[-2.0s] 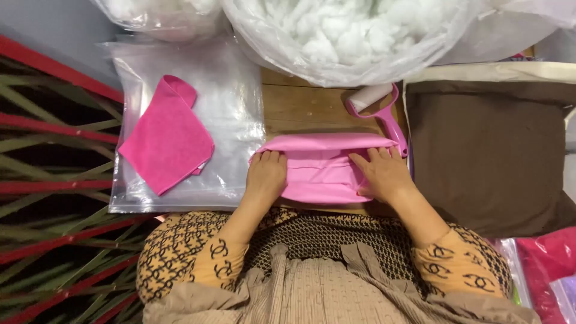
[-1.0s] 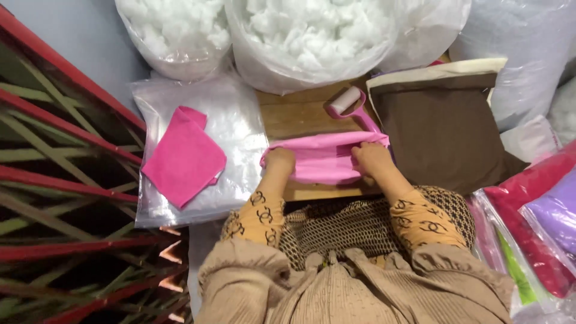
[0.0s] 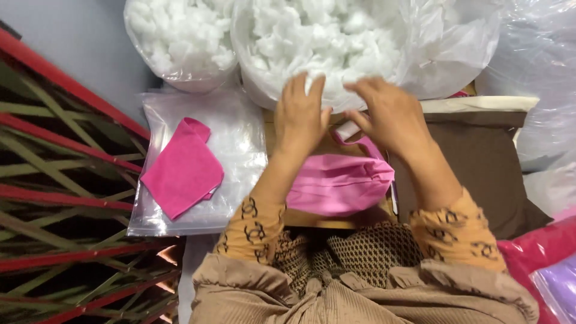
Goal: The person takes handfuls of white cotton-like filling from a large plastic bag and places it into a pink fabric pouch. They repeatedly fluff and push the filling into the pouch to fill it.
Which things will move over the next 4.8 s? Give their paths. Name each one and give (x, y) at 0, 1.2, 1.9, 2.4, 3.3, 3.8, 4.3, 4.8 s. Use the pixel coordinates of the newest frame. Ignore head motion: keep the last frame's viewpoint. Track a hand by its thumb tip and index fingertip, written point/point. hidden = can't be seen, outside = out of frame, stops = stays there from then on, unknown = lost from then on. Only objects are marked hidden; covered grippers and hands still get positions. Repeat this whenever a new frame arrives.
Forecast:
handful of white filling: hidden (332, 36) (319, 66) (347, 68) (358, 156) (336, 157) (330, 155) (325, 164)
left hand: (329, 109)/(322, 78) (304, 40)/(314, 36) (308, 102)/(298, 57) (311, 57)/(309, 58) (335, 144)/(329, 137) (329, 164)/(330, 141) (308, 162)/(315, 144) (336, 170)/(326, 143)
right hand: (349, 113)/(346, 88) (348, 46)/(353, 38) (326, 102)/(317, 62) (369, 56)/(371, 39) (354, 145)/(360, 134) (335, 154)/(336, 140) (362, 144)/(356, 130) (323, 159)/(321, 143)

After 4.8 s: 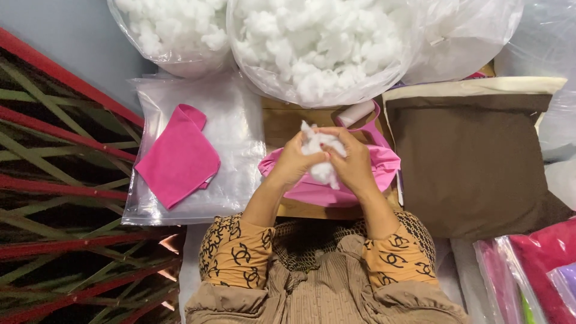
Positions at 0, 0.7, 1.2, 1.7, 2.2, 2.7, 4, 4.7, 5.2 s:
handful of white filling: (322, 155) (305, 165) (311, 156) (324, 151) (317, 163) (317, 161) (325, 165) (330, 164) (322, 164)
left hand: (334, 161)/(325, 132) (309, 168)/(313, 155) (316, 153)/(314, 144) (327, 151)/(318, 139) (304, 161)/(296, 153) (315, 155)/(312, 149) (322, 172)/(320, 155) (314, 169)/(311, 158) (317, 183)/(320, 160)
right hand: (321, 149)/(319, 132) (334, 177)/(330, 174) (329, 147)/(321, 142) (340, 153)/(336, 143) (353, 163)/(357, 157) (331, 174)/(328, 151) (335, 166)/(332, 156) (352, 151)/(356, 146) (327, 164)/(329, 160)

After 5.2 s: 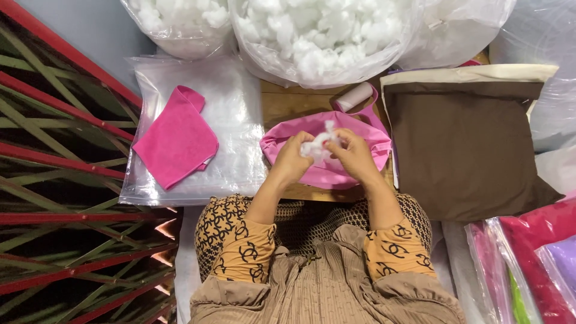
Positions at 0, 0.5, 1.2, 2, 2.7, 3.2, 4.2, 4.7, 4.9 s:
handful of white filling: hidden hidden hidden hidden hidden (320, 60) (322, 122) (303, 120) (308, 125)
left hand: (315, 164)/(318, 143) (298, 147)/(295, 125) (297, 136)/(294, 127) (307, 157)/(310, 142) (311, 114)/(303, 94) (308, 64)/(308, 65) (330, 129)/(324, 121) (304, 126)/(302, 121) (312, 139)/(310, 130)
right hand: (325, 146)/(327, 142) (329, 152)/(331, 135) (351, 132)/(351, 132) (333, 151)/(332, 136) (331, 125)/(328, 108) (330, 66)/(329, 63) (327, 148)/(329, 123) (372, 128)/(381, 107) (356, 138)/(355, 117)

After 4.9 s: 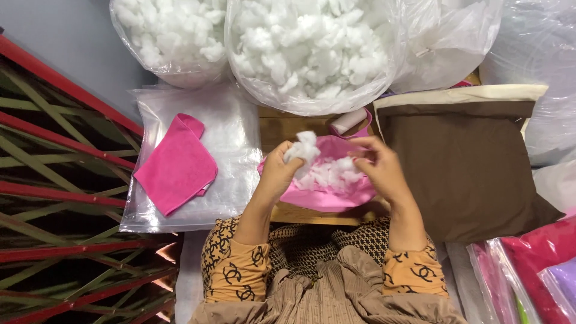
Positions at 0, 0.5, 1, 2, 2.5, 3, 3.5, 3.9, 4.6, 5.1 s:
handful of white filling: (304, 151) (323, 166) (321, 164) (328, 168) (325, 163) (338, 156) (328, 165) (328, 164) (332, 169) (332, 173)
left hand: (308, 166)/(306, 157) (316, 179)/(322, 165) (321, 181)/(320, 162) (313, 167)/(316, 155) (333, 180)/(326, 149) (299, 166)/(304, 158) (322, 178)/(323, 151) (309, 167)/(315, 161) (318, 174)/(318, 171) (326, 194)/(326, 183)
right hand: (352, 162)/(350, 142) (332, 163)/(328, 143) (320, 173)/(322, 149) (325, 173)/(327, 153) (322, 176)/(323, 152) (349, 156)/(353, 144) (331, 168)/(327, 147) (338, 164)/(338, 152) (343, 163)/(341, 152) (342, 196)/(340, 174)

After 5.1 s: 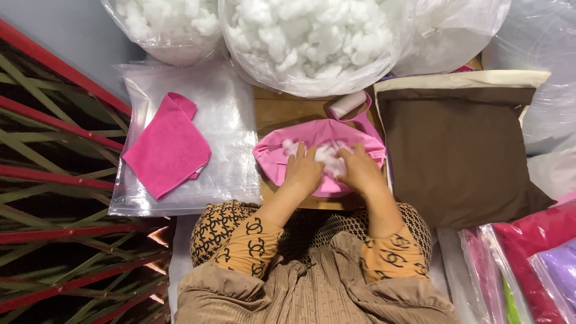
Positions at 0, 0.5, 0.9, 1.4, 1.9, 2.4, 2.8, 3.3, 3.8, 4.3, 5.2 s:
handful of white filling: (328, 158) (333, 150) (315, 158) (316, 160) (316, 162) (324, 159) (322, 158) (316, 162) (327, 157) (322, 158) (316, 155)
left hand: (321, 179)/(321, 169) (340, 173)/(334, 137) (308, 147)/(310, 143) (287, 155)/(290, 149) (304, 180)/(298, 170) (299, 164)/(299, 160) (314, 153)/(309, 123) (306, 174)/(301, 159) (318, 159)/(315, 138) (325, 175)/(322, 159) (287, 15)/(290, 13)
right hand: (337, 181)/(335, 160) (344, 153)/(344, 139) (322, 159)/(320, 147) (333, 149)/(328, 141) (323, 162)/(318, 152) (335, 183)/(334, 164) (338, 172)/(336, 164) (320, 169)/(320, 162) (337, 142)/(335, 136) (329, 170)/(321, 151) (306, 23)/(307, 11)

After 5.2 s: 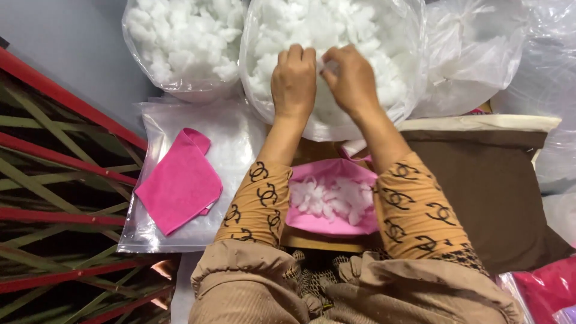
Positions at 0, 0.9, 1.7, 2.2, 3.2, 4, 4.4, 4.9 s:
handful of white filling: (320, 67) (340, 169) (339, 181) (335, 186) (320, 192) (300, 183) (313, 187) (309, 190)
left hand: (305, 64)/(308, 63) (324, 166)/(321, 173) (346, 192)/(337, 183) (341, 189)/(333, 169) (323, 191)/(324, 178) (303, 168)/(297, 158) (316, 178)/(311, 164) (305, 170)/(299, 158)
right hand: (324, 72)/(324, 61) (322, 203)/(312, 199) (343, 176)/(344, 160) (343, 179)/(347, 169) (341, 188)/(339, 167) (307, 213)/(301, 202) (329, 193)/(326, 177) (364, 179)/(365, 170)

